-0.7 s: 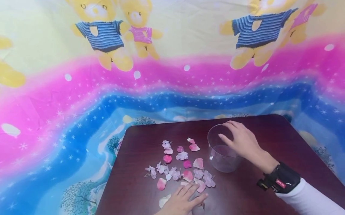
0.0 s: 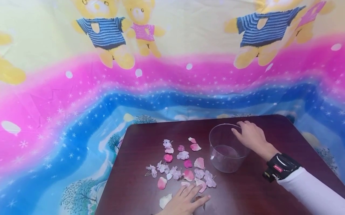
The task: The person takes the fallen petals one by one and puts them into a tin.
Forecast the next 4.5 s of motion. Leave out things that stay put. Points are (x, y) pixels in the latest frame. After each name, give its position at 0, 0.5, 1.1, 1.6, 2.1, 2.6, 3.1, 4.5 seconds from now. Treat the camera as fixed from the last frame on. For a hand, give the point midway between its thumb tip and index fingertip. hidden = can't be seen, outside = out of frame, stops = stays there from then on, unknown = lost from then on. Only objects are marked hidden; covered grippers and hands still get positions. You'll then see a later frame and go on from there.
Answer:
left hand: (207, 211) (208, 210) (205, 204) (198, 192) (201, 181) (201, 174) (199, 169) (202, 163)

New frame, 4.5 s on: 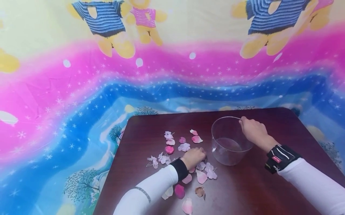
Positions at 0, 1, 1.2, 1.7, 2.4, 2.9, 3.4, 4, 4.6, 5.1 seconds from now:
pale pink rose petal: hidden (203, 151) (202, 149) (205, 137) (222, 135) (223, 147) (224, 158) stops
left hand: (203, 157) (201, 150) (200, 148) (203, 137) (220, 133) (233, 140) (232, 147) (218, 149) (207, 157) (196, 160)

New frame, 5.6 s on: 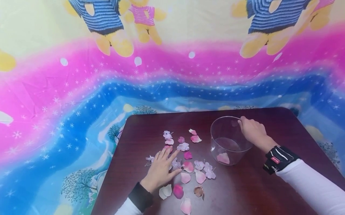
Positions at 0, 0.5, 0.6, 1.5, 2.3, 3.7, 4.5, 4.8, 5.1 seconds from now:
lilac blossom with stem: (150, 159) (150, 159) (150, 159) (149, 167) (149, 169) (160, 155) (172, 151) (176, 149) (181, 148)
left hand: (180, 160) (161, 160) (158, 161) (149, 166) (148, 168) (158, 154) (170, 151) (175, 147) (181, 146)

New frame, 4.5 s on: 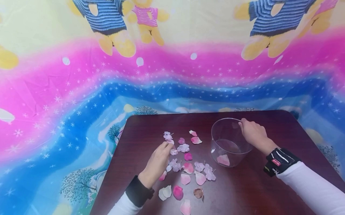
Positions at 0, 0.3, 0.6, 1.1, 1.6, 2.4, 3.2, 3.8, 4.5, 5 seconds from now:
lilac blossom with stem: (174, 152) (178, 149) (183, 148) (194, 148) (206, 146) (223, 139) (220, 144) stops
left hand: (171, 151) (176, 148) (182, 147) (192, 146) (204, 146) (220, 139) (235, 141) unknown

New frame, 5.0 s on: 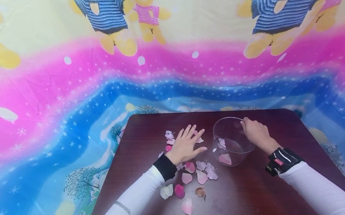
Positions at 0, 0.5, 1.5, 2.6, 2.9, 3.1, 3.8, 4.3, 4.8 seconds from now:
lilac blossom with stem: (169, 134) (169, 134) hidden (167, 135) (168, 136) (169, 136) (172, 135) (175, 134) (184, 134)
left hand: (205, 139) (197, 141) (182, 137) (171, 142) (169, 142) (169, 142) (169, 139) (176, 137) (185, 136)

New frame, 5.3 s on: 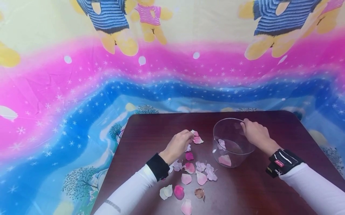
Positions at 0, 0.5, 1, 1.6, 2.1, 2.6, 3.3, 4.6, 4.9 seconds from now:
lilac blossom with stem: (192, 136) (200, 136) (207, 134) (217, 132) (225, 134) (227, 143) stops
left hand: (193, 140) (201, 142) (208, 141) (219, 139) (226, 139) (234, 143) unknown

